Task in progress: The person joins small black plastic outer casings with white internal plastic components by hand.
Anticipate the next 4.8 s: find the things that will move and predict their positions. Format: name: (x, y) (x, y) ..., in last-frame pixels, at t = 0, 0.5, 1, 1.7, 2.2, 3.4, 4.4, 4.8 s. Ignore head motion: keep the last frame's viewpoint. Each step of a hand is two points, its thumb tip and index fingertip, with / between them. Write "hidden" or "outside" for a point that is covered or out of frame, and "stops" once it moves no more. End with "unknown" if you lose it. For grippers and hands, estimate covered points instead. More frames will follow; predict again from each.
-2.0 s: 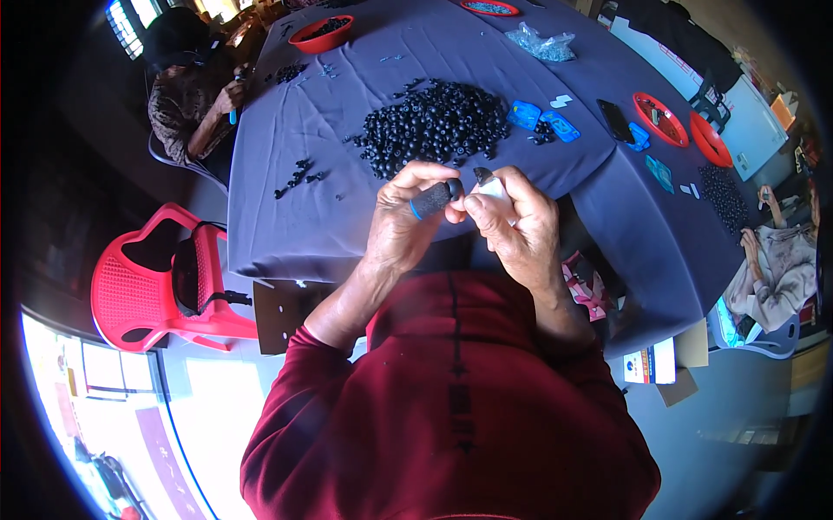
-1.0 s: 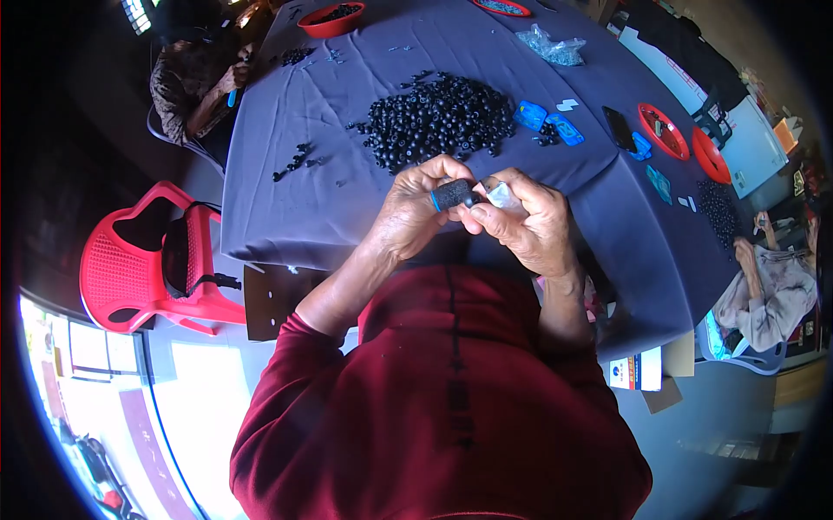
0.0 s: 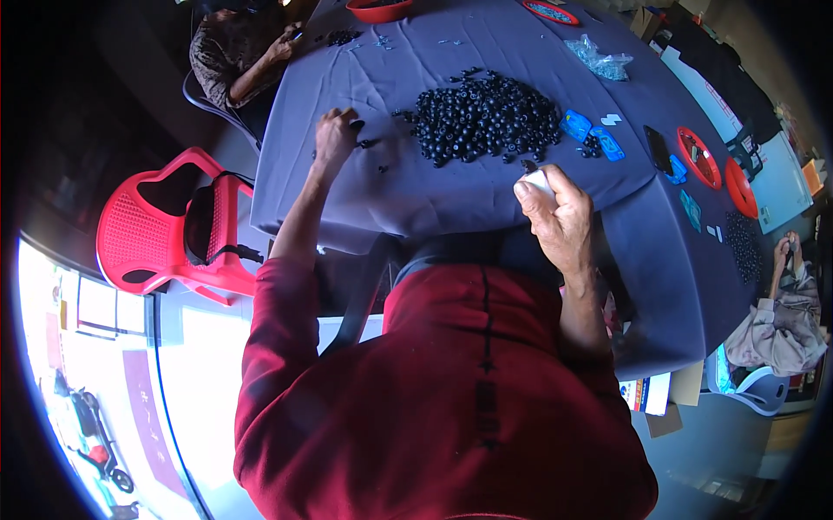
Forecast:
small white-handled knife: (536, 181) (528, 186) (537, 176) (548, 170) (545, 177) hidden (553, 185) (553, 187)
small black plastic casing: hidden hidden (447, 100) (512, 156) (515, 162) (524, 186) (527, 193) (521, 178)
left hand: (359, 124)/(357, 119) (407, 114)/(409, 111) (442, 99)/(450, 95) (506, 162)/(516, 145) (513, 165)/(521, 152) (518, 189)/(526, 174) (525, 199)/(534, 189) (507, 179)/(527, 163)
right hand: (520, 184)/(527, 192) (513, 190)/(521, 195) (534, 176)/(528, 186) (552, 173)/(538, 188) (550, 177)/(540, 193) (532, 191)/(536, 208) (536, 195)/(540, 201) (544, 193)/(540, 202)

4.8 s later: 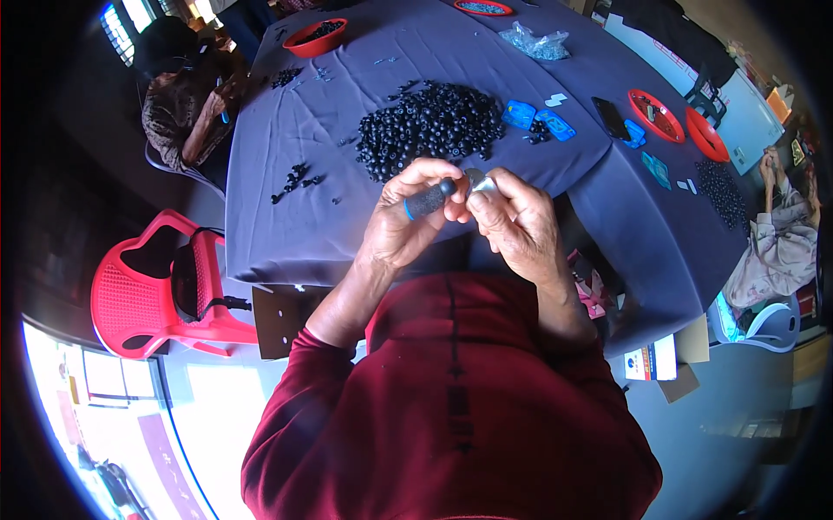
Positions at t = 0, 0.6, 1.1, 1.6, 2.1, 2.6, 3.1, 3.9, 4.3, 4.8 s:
small white-handled knife: (483, 186) (486, 180) (475, 183) (464, 188) (463, 186) (478, 183) (478, 186) (472, 192) (472, 198) (494, 185)
small black plastic casing: (448, 186) (417, 161) hidden hidden hidden hidden hidden hidden hidden hidden
small black plastic casing: hidden hidden hidden hidden hidden (412, 156) (440, 178) (447, 188) (455, 197) (450, 197)
left hand: (433, 190)/(452, 169) (397, 165)/(404, 153) (306, 163)/(298, 159) (368, 168)/(378, 159) (367, 167)/(368, 153) (410, 159)/(411, 148) (433, 184)/(443, 167) (447, 197)/(450, 181) (452, 208)/(457, 195) (442, 204)/(456, 184)
right hand: (473, 194)/(476, 203) (476, 189)/(484, 204) (464, 192)/(475, 205) (454, 197)/(470, 210) (453, 193)/(470, 209) (472, 185)/(477, 202) (473, 192)/(478, 204) (467, 198)/(482, 208) (466, 206)/(486, 213) (495, 185)/(486, 211)

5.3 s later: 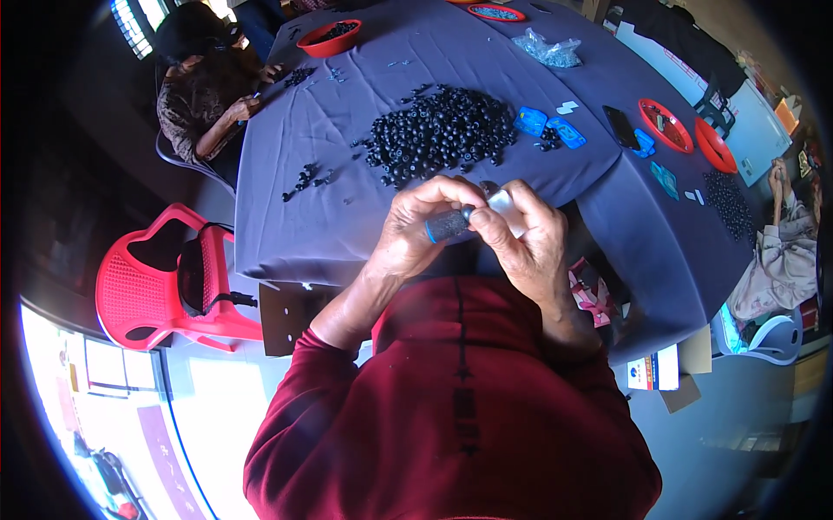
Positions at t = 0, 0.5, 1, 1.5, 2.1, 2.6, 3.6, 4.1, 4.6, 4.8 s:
small white-handled knife: (501, 203) (498, 192) (496, 183) (481, 193) (478, 192) (477, 189) (483, 197) (482, 200) (505, 192) (497, 200)
small black plastic casing: (469, 212) (458, 194) (335, 159) hidden hidden hidden hidden hidden hidden hidden
small black plastic casing: hidden hidden hidden hidden hidden (394, 152) (457, 194) (459, 195) (453, 200) (462, 207)
left hand: (463, 219)/(474, 202) (434, 195)/(462, 178) (337, 160)/(335, 153) (368, 171)/(364, 169) (375, 181)/(376, 171) (389, 157)/(393, 148) (454, 199)/(462, 183) (459, 203)/(464, 188) (445, 205)/(461, 193) (458, 213)/(470, 198)
right hand: (485, 207)/(490, 212) (485, 199)/(490, 210) (483, 191)/(493, 205) (469, 200)/(486, 215) (465, 197)/(483, 212) (468, 195)/(483, 209) (479, 205)/(489, 214) (477, 207)/(489, 216) (504, 192)/(495, 215) (491, 201)/(491, 219)

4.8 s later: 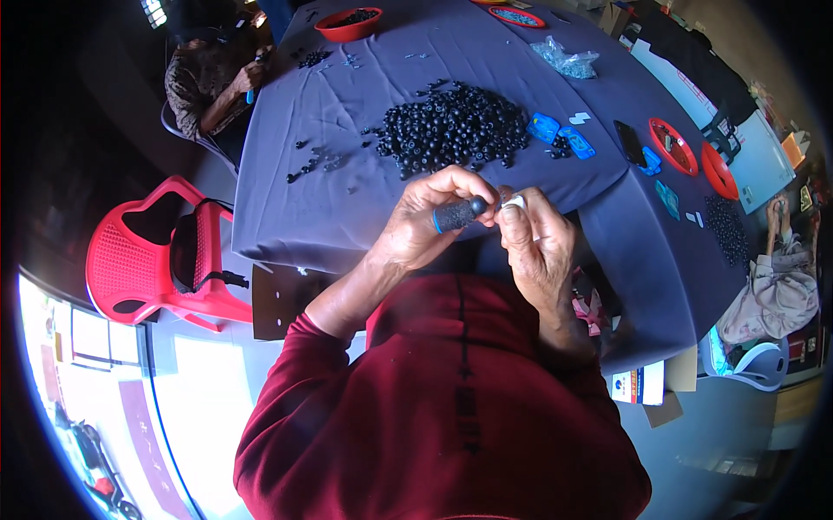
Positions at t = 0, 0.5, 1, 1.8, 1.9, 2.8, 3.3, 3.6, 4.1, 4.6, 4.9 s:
small white-handled knife: (513, 201) (506, 198) (500, 202) (484, 198) (481, 200) (487, 193) (501, 190) (499, 190) (496, 193) (496, 194) (487, 205)
small black plastic casing: (478, 204) (480, 201) (463, 176) hidden hidden hidden hidden hidden hidden hidden hidden
small black plastic casing: hidden hidden hidden hidden hidden (407, 127) (455, 160) (462, 166) (472, 182) (473, 184) (482, 197)
left hand: (473, 210)/(486, 196) (473, 206)/(484, 191) (441, 178)/(471, 169) (346, 150)/(349, 143) (352, 151)/(356, 145) (402, 134)/(403, 124) (441, 166)/(462, 151) (459, 166)/(466, 154) (466, 186)/(477, 171) (471, 191)/(479, 174) (475, 199)/(482, 182)
right hand: (509, 201)/(504, 220) (491, 208)/(503, 222) (492, 205)/(490, 220) (477, 204)/(486, 218) (474, 206)/(484, 220) (480, 199)/(487, 214) (496, 195)/(497, 209) (499, 194)/(496, 208) (496, 199)/(497, 211) (492, 201)/(498, 212) (486, 208)/(492, 218)

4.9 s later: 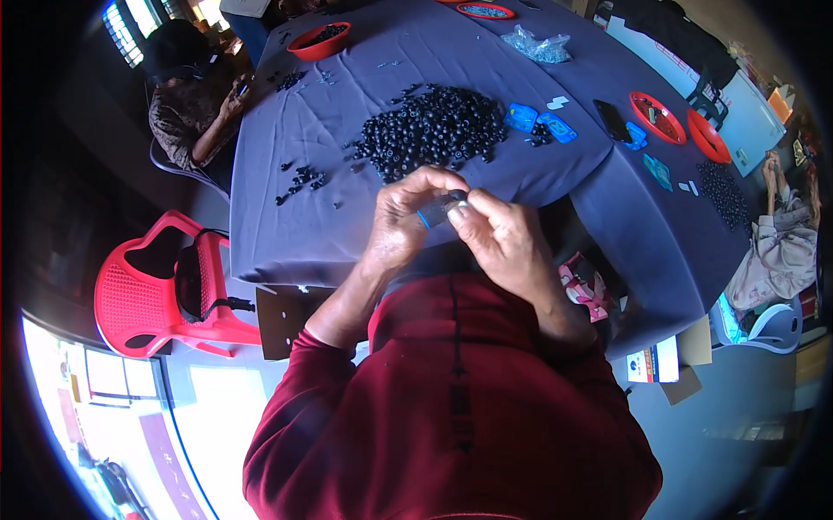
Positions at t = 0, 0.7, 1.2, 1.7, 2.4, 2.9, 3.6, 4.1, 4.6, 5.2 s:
small white-handled knife: (463, 204) (482, 190) (481, 195) (473, 198) (480, 186) (470, 190) (457, 196) (474, 195) stops
small black plastic casing: (457, 196) (455, 203) (445, 194) (453, 195) (394, 149) hidden hidden hidden hidden hidden
small black plastic casing: hidden hidden hidden hidden hidden hidden hidden (429, 178) (446, 190) (447, 192)
left hand: (450, 200)/(455, 182) (454, 211)/(462, 196) (431, 200)/(452, 183) (448, 203)/(456, 184) (377, 150)/(385, 144) (307, 181)/(308, 172) (360, 160)/(359, 154) (417, 178)/(433, 162) (434, 196)/(450, 181) (443, 200)/(450, 183)
right hand: (461, 208)/(471, 217) (465, 200)/(473, 208) (475, 202)/(475, 210) (473, 204)/(475, 210) (480, 189)/(480, 205) (469, 193)/(471, 208) (456, 200)/(463, 212) (473, 198)/(476, 214) stops

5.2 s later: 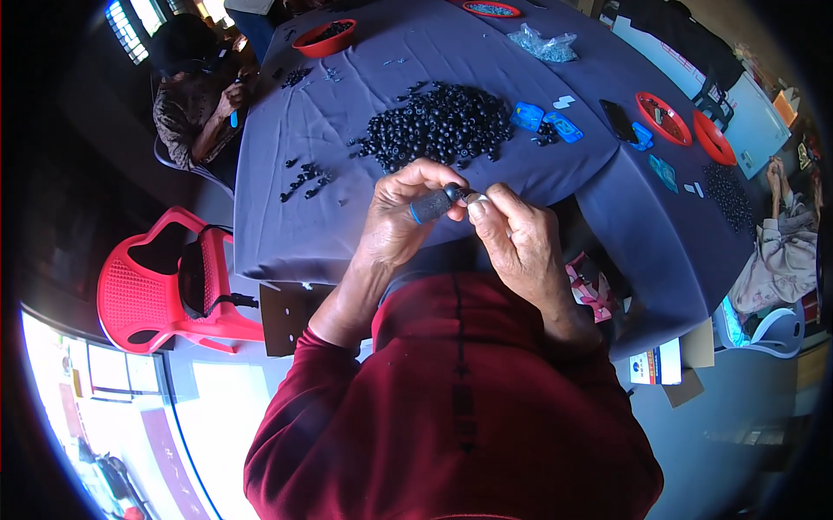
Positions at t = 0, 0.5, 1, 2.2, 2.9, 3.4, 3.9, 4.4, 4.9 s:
small white-handled knife: (478, 199) (497, 192) (495, 191) (482, 184) (467, 198) (465, 197) (484, 189) stops
small black plastic casing: (453, 191) (453, 201) (460, 199) (336, 150) hidden hidden hidden hidden hidden
left hand: (449, 199)/(456, 182) (436, 204)/(462, 193) (446, 205)/(468, 191) (340, 149)/(337, 145) (360, 151)/(366, 147) (355, 142)/(358, 135) (431, 181)/(451, 174) (437, 190)/(458, 179) (439, 189)/(456, 173)
right hand: (477, 203)/(481, 214) (497, 193)/(488, 213) (472, 203)/(481, 209) (466, 192)/(489, 211) (449, 208)/(471, 215) (449, 204)/(468, 210) (481, 193)/(481, 208) stops

